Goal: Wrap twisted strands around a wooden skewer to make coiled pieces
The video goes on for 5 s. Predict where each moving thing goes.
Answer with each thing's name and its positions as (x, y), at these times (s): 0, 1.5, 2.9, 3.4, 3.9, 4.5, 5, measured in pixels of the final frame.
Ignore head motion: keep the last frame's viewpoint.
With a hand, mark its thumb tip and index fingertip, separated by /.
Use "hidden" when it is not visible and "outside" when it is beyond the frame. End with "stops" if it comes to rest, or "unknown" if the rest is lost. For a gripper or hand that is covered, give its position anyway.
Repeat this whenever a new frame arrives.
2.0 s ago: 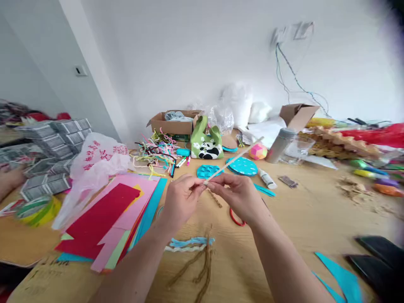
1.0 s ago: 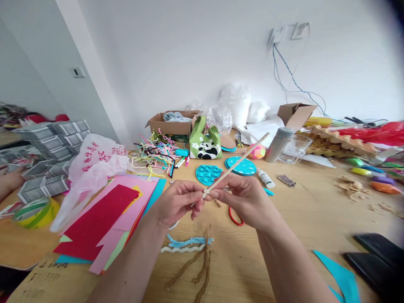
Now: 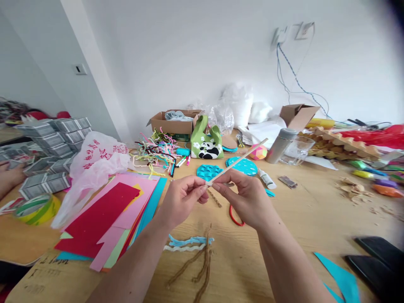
white twisted strand: (209, 183) (207, 183) (206, 182) (207, 183) (210, 190) (209, 194) (207, 182)
left hand: (207, 187)/(209, 191) (204, 185)/(208, 189) (203, 185)/(207, 184) (206, 186)/(209, 184) (209, 190)/(211, 195) (208, 193)/(211, 205) (205, 186)/(209, 188)
right hand: (214, 183)/(214, 188) (213, 183)/(214, 190) (213, 185)/(212, 186) (213, 185)/(212, 192) (214, 190)/(216, 195) (214, 191)/(215, 197) (213, 184)/(209, 186)

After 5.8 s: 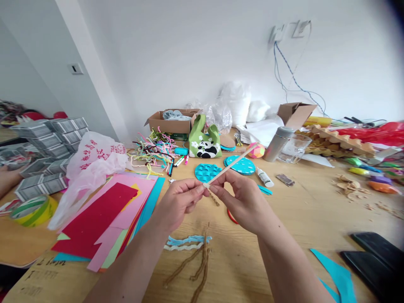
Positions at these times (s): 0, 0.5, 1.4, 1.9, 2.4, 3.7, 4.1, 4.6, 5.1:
wooden skewer: (229, 167) (223, 169) (220, 165) (219, 170) (215, 168) (206, 167) (204, 167) (209, 168) (207, 168)
white twisted strand: (206, 186) (208, 187) (204, 181) (202, 186) (202, 186) (202, 180) stops
left hand: (205, 186)/(208, 195) (208, 187)/(211, 183) (203, 184)/(205, 187) (204, 184)/(204, 191) (203, 184)/(201, 193) (205, 181)/(199, 188) (203, 180)/(198, 187) (206, 181)/(201, 191) (207, 182)/(200, 191)
right hand: (213, 186)/(213, 193) (214, 184)/(216, 192) (207, 182)/(210, 190) (209, 183)/(209, 191) (209, 183)/(207, 191) (205, 176)/(205, 181) (203, 177)/(203, 180) (208, 178)/(208, 186) (205, 175)/(206, 185)

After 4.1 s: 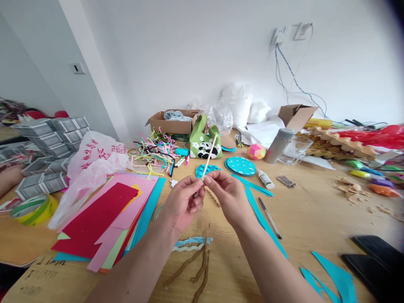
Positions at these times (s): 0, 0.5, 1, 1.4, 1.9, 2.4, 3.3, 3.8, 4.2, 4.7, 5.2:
wooden skewer: (206, 167) (211, 169) (210, 169) (206, 169) (214, 170) (213, 171) (213, 172) (213, 172) (213, 174) stops
white twisted strand: (202, 181) (205, 183) (205, 182) (202, 181) (208, 184) hidden hidden (206, 184) (206, 185) (203, 202) (200, 202)
left hand: (205, 181)/(200, 187) (208, 182)/(202, 192) (208, 183)/(202, 192) (206, 182)/(200, 191) (212, 183)/(205, 195) (208, 183)/(204, 195) (211, 183)/(206, 194) (208, 182)/(202, 195) (210, 183)/(206, 194) (212, 185)/(210, 192) (211, 184)/(209, 190)
right hand: (205, 178)/(205, 181) (210, 179)/(210, 187) (207, 176)/(208, 186) (205, 178)/(204, 186) (207, 178)/(210, 190) (204, 179)/(209, 188) (205, 177)/(208, 188) (207, 177)/(210, 189) (207, 176)/(213, 188) (210, 173)/(215, 187) (208, 173)/(210, 186)

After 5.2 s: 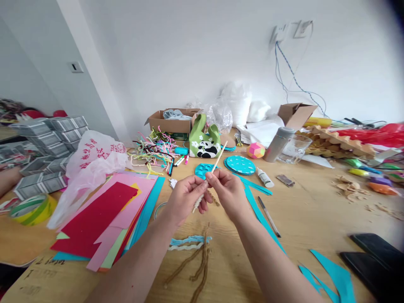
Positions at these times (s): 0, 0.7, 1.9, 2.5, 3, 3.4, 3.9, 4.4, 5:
wooden skewer: (211, 175) (212, 174) (218, 174) (230, 185) (214, 228) stops
white twisted strand: (199, 201) (201, 195) (204, 201) (195, 188) (188, 178) (191, 177) (194, 178) (191, 180) (190, 183)
left hand: (210, 183)/(208, 189) (210, 183)/(207, 190) (215, 188)/(215, 198) (202, 180)/(203, 184) (190, 170)/(188, 173) (196, 172)/(192, 177) (195, 177)/(196, 174) (196, 176)/(193, 181) (195, 176)/(189, 182)
right hand: (207, 172)/(209, 185) (206, 175)/(210, 183) (216, 167)/(213, 177) (225, 175)/(228, 184) (208, 209)/(212, 212) (194, 186)/(198, 194) (197, 188)/(199, 194) (194, 190)/(197, 198) (193, 198)/(194, 205)

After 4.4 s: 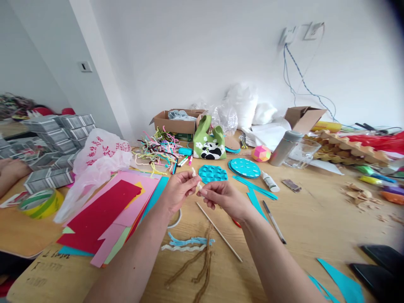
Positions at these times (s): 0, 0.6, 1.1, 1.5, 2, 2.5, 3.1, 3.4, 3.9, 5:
white twisted strand: (196, 181) (196, 184) (196, 184) (194, 185) (196, 176) (190, 174) (192, 174) (195, 172) (202, 171) (204, 166)
left hand: (202, 178)/(198, 182) (200, 177)/(194, 183) (200, 178)/(197, 181) (200, 177)/(195, 181) (206, 186)/(205, 186) (201, 176)/(196, 181) (201, 176)/(198, 182) (201, 174)/(199, 183) (204, 180)/(204, 180) (204, 177)/(206, 181)
right hand: (200, 191)/(201, 199) (198, 199)/(199, 207) (198, 200)/(201, 208) (195, 201)/(201, 211) (201, 191)/(201, 202) (198, 184)/(203, 185) (199, 185)/(199, 184) (199, 186)/(199, 187) (206, 180)/(206, 183) (212, 182)/(206, 184)

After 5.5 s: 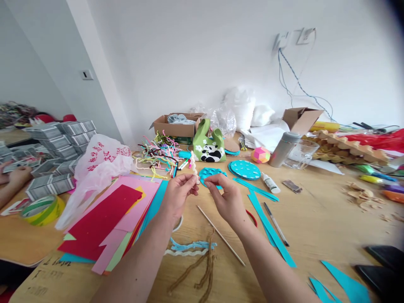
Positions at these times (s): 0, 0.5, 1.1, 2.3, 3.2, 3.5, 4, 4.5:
white twisted strand: (194, 168) (202, 169) (202, 175) (216, 173) (217, 177) (216, 179) (220, 180) (222, 181)
left hand: (200, 178)/(200, 180) (203, 180)/(205, 183) (207, 185)/(205, 189) (208, 185)/(209, 183) (208, 186)/(207, 184) (208, 188)/(207, 185) (214, 193)/(214, 190) (217, 195)/(217, 198)
right hand: (207, 183)/(204, 185) (208, 185)/(204, 188) (208, 187)/(204, 190) (210, 179)/(209, 182) (216, 175)/(212, 173) (221, 174)/(216, 170) (222, 173)/(225, 179) (222, 172)/(226, 186)

